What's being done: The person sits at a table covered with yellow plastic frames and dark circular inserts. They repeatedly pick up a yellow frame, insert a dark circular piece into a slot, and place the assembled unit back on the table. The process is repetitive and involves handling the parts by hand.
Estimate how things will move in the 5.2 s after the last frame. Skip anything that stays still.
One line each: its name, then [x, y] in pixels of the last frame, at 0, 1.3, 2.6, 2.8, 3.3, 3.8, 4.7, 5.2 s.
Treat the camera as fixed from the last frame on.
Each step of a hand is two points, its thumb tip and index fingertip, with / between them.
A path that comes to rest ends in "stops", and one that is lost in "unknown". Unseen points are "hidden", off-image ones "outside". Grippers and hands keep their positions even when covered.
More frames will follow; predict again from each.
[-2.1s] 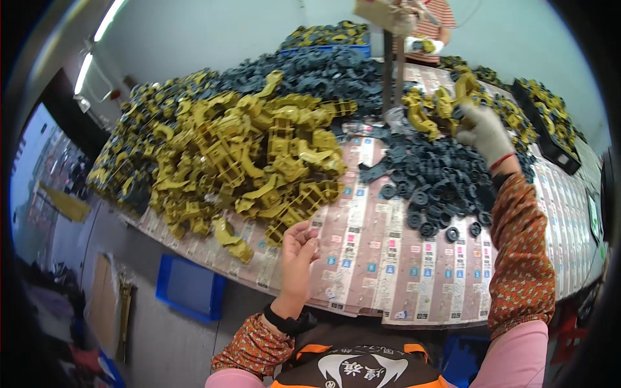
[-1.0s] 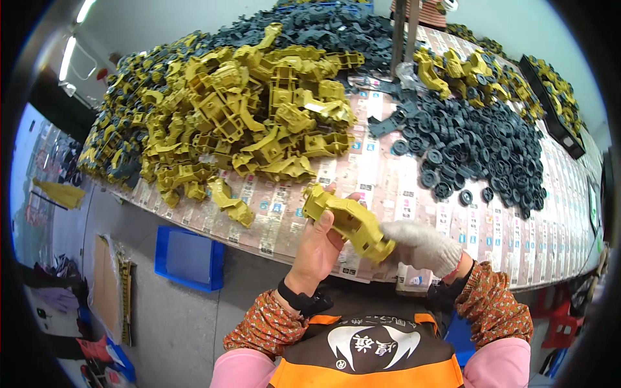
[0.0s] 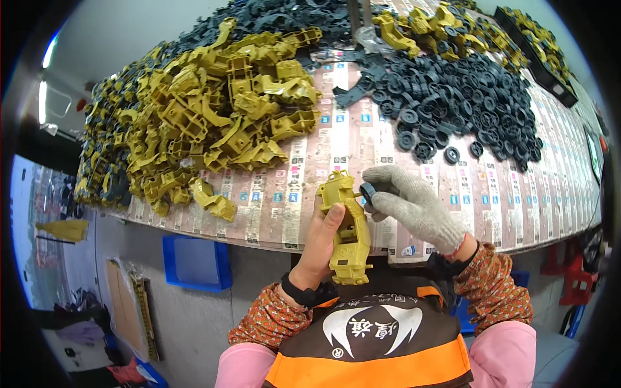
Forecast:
yellow toy car body: [346, 229] [387, 240] [353, 214] [354, 215] [369, 218] [387, 247] [352, 224] [375, 231]
dark plastic wheel: [368, 193] hidden [356, 179] [358, 181] hidden hidden hidden [362, 203]
dark plastic wheel: hidden [410, 142] [410, 142] [410, 142] [410, 142] [410, 142] [398, 160] [395, 192]
left hand: [338, 204]/[347, 190] [400, 247]/[380, 206] [357, 197]/[344, 185] [358, 200]/[343, 186] [388, 219]/[356, 180] [379, 233]/[377, 191] [339, 191]/[349, 184] [382, 215]/[359, 176]
right hand: [376, 199]/[366, 179] [406, 237]/[404, 214] [393, 246]/[393, 225] [396, 248]/[392, 226] [397, 262]/[387, 243] [427, 237]/[417, 217] [400, 167]/[399, 148] [402, 203]/[393, 184]

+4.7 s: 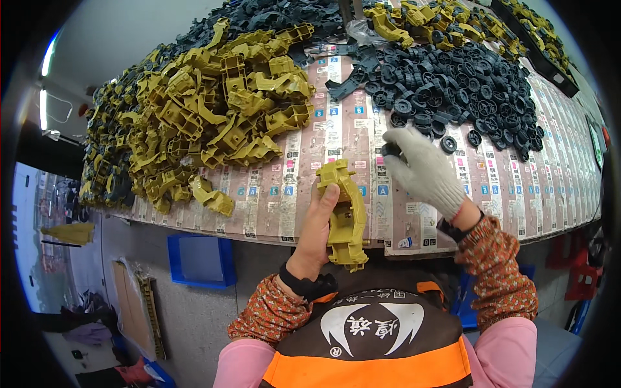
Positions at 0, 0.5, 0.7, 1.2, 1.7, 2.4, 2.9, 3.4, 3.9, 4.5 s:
yellow toy car body: [344, 215] [367, 222] [377, 221] [372, 222] [357, 212] [355, 210] [362, 184] outside hidden hidden
yellow toy car body: [212, 197] [212, 197] [212, 197] [212, 197] [212, 197] [212, 197] [212, 197] [212, 197] [208, 194] [251, 198]
dark plastic wheel: hidden [349, 193] [357, 198] [355, 183] [343, 184] [322, 186] [322, 167] hidden hidden hidden
dark plastic wheel: [391, 150] [387, 182] [387, 182] [387, 183] [360, 165] [358, 166] hidden hidden hidden hidden
dark plastic wheel: [448, 145] [448, 145] [448, 145] [448, 143] [408, 197] [388, 233] hidden hidden hidden hidden
left hand: [330, 183]/[342, 176] [374, 206]/[351, 167] [389, 223]/[363, 172] [377, 198]/[360, 161] [351, 186]/[341, 163] [363, 196]/[319, 153] [376, 185]/[308, 144] [282, 179]/[273, 160] [209, 188]/[186, 187] [246, 200]/[221, 185]
right hand: [393, 157]/[392, 138] [395, 193]/[386, 174] [402, 208]/[394, 182] [454, 139]/[458, 136] [409, 207]/[401, 196] [395, 247]/[389, 221] [375, 247]/[388, 197] [445, 15]/[448, 15] [371, 97]/[365, 82] [386, 171]/[378, 155]

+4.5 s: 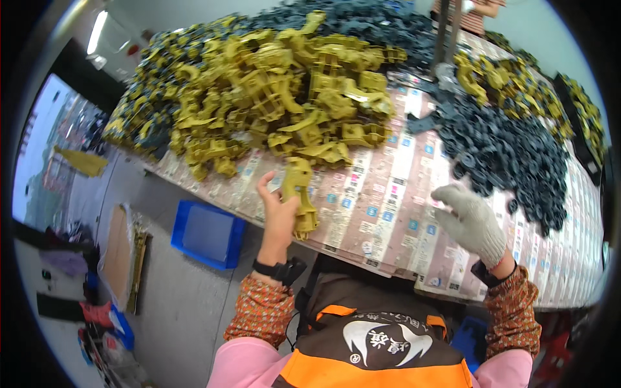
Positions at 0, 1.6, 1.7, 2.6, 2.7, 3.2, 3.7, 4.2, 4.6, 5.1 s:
yellow toy car body: [300, 197] [422, 252] [421, 252] [424, 267] [424, 267] [431, 271] [417, 254] [418, 245] [418, 246] [437, 251]
dark plastic wheel: hidden [481, 203] [480, 205] [452, 239] [451, 240] [443, 230] [435, 219] [429, 206] [428, 208] hidden
dark plastic wheel: hidden hidden hidden [485, 223] [485, 223] [485, 223] [481, 221] [445, 266] [437, 273] hidden
left hand: [294, 197]/[272, 174] [428, 233]/[425, 221] [427, 233]/[424, 220] [436, 262]/[426, 227] [436, 263]/[424, 227] [436, 276]/[433, 236] [426, 230]/[420, 215] [424, 223]/[417, 210] [426, 230]/[412, 208] [446, 257]/[433, 205]
right hand: [441, 214]/[438, 197] [482, 211]/[487, 206] [483, 209]/[488, 204] [451, 250]/[454, 230] [451, 252]/[454, 230] [450, 269]/[454, 248] [481, 221]/[488, 220] [439, 274]/[442, 257] [436, 288]/[442, 263] [446, 282]/[446, 259]

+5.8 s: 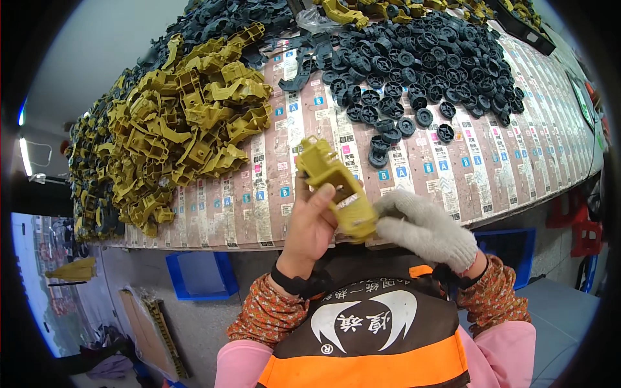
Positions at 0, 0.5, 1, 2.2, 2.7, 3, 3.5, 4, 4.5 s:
yellow toy car body: [339, 190] [327, 207] [345, 210] [365, 223] [323, 206] [327, 200] [326, 199] [323, 202] [327, 129]
dark plastic wheel: hidden hidden [407, 145] hidden [325, 169] [325, 161] [325, 160] [328, 168] hidden
dark plastic wheel: [378, 158] [378, 158] [378, 158] [378, 158] [375, 172] [362, 217] [364, 224] hidden hidden
left hand: [327, 187]/[320, 159] [325, 199]/[323, 178] [347, 199]/[339, 176] [376, 228]/[353, 182] [317, 186]/[311, 170] [321, 183]/[311, 167] [326, 185]/[297, 158] [341, 200]/[271, 171] [332, 163]/[277, 127]
right hand: [388, 217]/[391, 197] [402, 148]/[393, 142] [415, 145]/[424, 143] [390, 212]/[382, 194] [379, 181]/[370, 158] [373, 224]/[361, 205] [373, 227]/[364, 205] [377, 245]/[367, 208] [341, 181]/[352, 147]

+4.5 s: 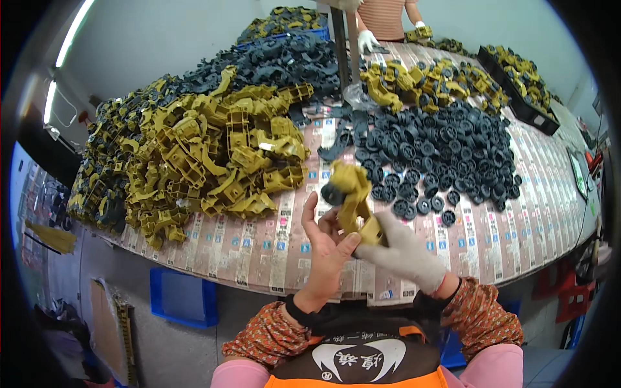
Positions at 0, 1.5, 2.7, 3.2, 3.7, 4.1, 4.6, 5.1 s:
yellow toy car body: hidden [287, 228] [340, 261] [346, 277] [352, 277] [348, 274] [319, 267] [324, 260]
dark plastic wheel: hidden [402, 208] [370, 227] [368, 245] [364, 248] [362, 249] [325, 235] [325, 227]
dark plastic wheel: hidden hidden hidden hidden hidden hidden [381, 217] [359, 278]
left hand: [358, 233]/[315, 193] [295, 253]/[289, 246] [337, 248]/[334, 229] [355, 267]/[343, 244] [366, 280]/[348, 248] [360, 265]/[345, 242] [318, 250]/[318, 239] [325, 247]/[313, 233]
right hand: [360, 248]/[371, 221] [407, 220]/[404, 211] [374, 228]/[372, 213] [369, 256]/[369, 235] [374, 275]/[376, 257] [377, 237]/[373, 230] [382, 222]/[381, 216] [362, 287]/[357, 269]

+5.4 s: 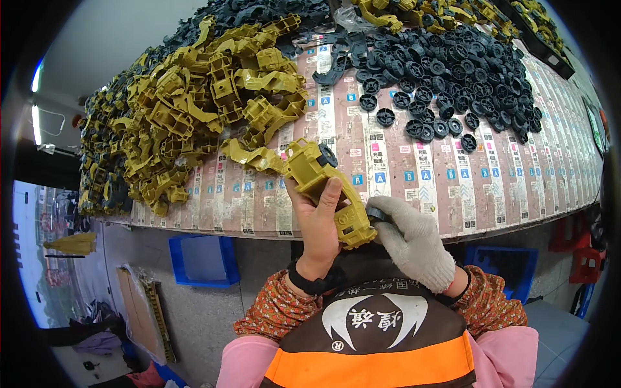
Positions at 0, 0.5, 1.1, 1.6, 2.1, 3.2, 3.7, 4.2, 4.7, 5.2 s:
yellow toy car body: [333, 194] [337, 193] [375, 222] [341, 193] [332, 208] [361, 204] [326, 206] [320, 199] [321, 198] [331, 188]
dark plastic wheel: [385, 116] [385, 116] [385, 116] [385, 116] [384, 123] hidden [329, 164] [312, 155] [311, 154] hidden
dark plastic wheel: [368, 102] [368, 102] [368, 102] [368, 102] [368, 102] [368, 102] [364, 103] [358, 176] [361, 211] hidden
left hand: [335, 181]/[312, 164] [353, 190]/[310, 165] [391, 227]/[378, 170] [329, 172]/[317, 151] [316, 174]/[329, 169] [377, 207]/[347, 161] [329, 182]/[309, 153] [307, 174]/[295, 154] [316, 173]/[279, 150] [341, 178]/[277, 152]
right hand: [383, 225]/[376, 202] [385, 239]/[375, 210] [401, 199]/[387, 165] [395, 205]/[392, 195] [384, 120]/[387, 110] [388, 197]/[380, 171] [370, 100]/[365, 97] [365, 176]/[363, 161] [374, 220]/[362, 197] [366, 239]/[365, 192]

